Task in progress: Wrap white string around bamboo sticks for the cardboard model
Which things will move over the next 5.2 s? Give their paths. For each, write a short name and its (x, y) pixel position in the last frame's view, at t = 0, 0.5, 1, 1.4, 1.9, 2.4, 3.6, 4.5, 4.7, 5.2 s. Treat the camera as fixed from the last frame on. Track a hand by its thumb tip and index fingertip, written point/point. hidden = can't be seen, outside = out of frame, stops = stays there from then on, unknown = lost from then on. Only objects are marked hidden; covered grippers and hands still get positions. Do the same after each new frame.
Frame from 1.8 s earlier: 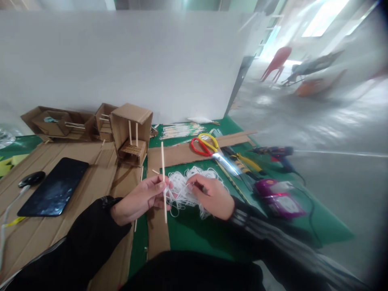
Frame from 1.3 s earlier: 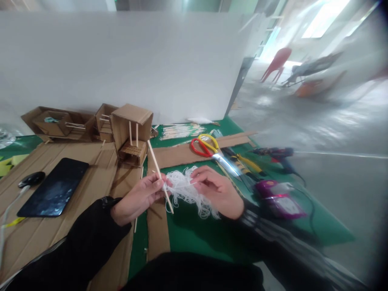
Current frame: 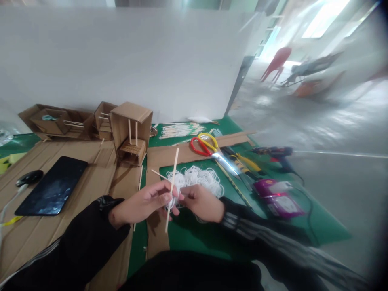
bamboo stick: (172, 190) (166, 187) (158, 177) (153, 171) (151, 170) (155, 175) (167, 191) (224, 165) (176, 188) (169, 180)
tangle of white string: (192, 184) (192, 185) (191, 187) (191, 186) (191, 186) (191, 185) (192, 184) (190, 190) (192, 195) (189, 194)
left hand: (172, 196)/(178, 199) (165, 192)/(169, 195) (159, 180)/(164, 181) (156, 176)/(160, 177) (156, 179)/(161, 180) (160, 179)/(163, 181) (186, 210)/(176, 186) (159, 182)/(164, 174) (184, 199)/(189, 174) (175, 180)/(182, 186)
right hand: (180, 198)/(181, 207) (181, 195)/(185, 208) (183, 197)/(192, 209) (184, 199)/(186, 202) (179, 202)/(185, 204) (181, 197)/(182, 197) (180, 196)/(180, 197) (244, 174)/(233, 171) (203, 189)/(196, 188) (195, 192)/(193, 199)

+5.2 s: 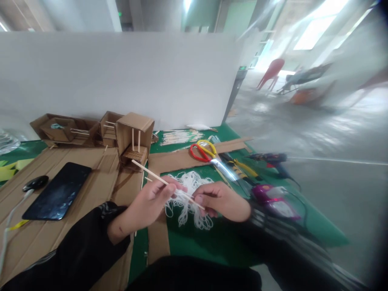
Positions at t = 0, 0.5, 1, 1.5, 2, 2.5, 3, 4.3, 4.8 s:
bamboo stick: (170, 185) (167, 198) (173, 214) (176, 181) (174, 183) (175, 183) (178, 184) stops
left hand: (175, 185)/(182, 191) (173, 179)/(176, 200) (186, 190)/(198, 217) (170, 185)/(176, 181) (171, 186)/(174, 194) (170, 183)/(173, 187) (170, 183)/(173, 184) (167, 181)/(171, 183) (168, 182)/(171, 187)
right hand: (194, 196)/(192, 204) (198, 200)/(195, 203) (202, 183)/(196, 184) (204, 182)/(200, 191) (198, 186)/(197, 189) (197, 188)/(196, 192) (197, 187)/(198, 190) (195, 190)/(199, 188) (198, 188)/(199, 193)

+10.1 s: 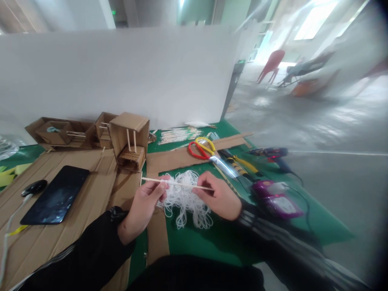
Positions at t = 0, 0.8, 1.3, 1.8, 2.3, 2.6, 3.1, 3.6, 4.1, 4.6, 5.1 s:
bamboo stick: (177, 184) (177, 184) (177, 185) (175, 183) (173, 183) (174, 182) (169, 182) (166, 181) stops
left hand: (165, 183)/(168, 190) (165, 183)/(169, 185) (165, 183)/(168, 189) (165, 182)/(168, 180) (165, 183)/(168, 179) (165, 182)/(168, 179) (164, 183)/(168, 179) (164, 183)/(168, 182) stops
right hand: (194, 187)/(199, 190) (194, 189)/(197, 188) (196, 186)/(198, 195) (194, 187)/(199, 189) (193, 188)/(195, 188) (192, 189)/(196, 188) (190, 190)/(191, 186) (191, 188)/(190, 193) (193, 187)/(192, 196) (189, 190)/(191, 191) (189, 188)/(190, 195)

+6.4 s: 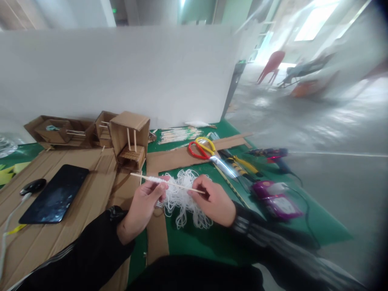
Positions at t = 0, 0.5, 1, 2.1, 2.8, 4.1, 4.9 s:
bamboo stick: (167, 183) (166, 183) (166, 182) (168, 183) (170, 183) (173, 184) (175, 185)
left hand: (164, 183)/(167, 181) (165, 183)/(167, 179) (165, 184)/(168, 180) (164, 184)/(167, 179) (164, 184)/(167, 179) (163, 182)/(165, 187) (164, 182)/(164, 188)

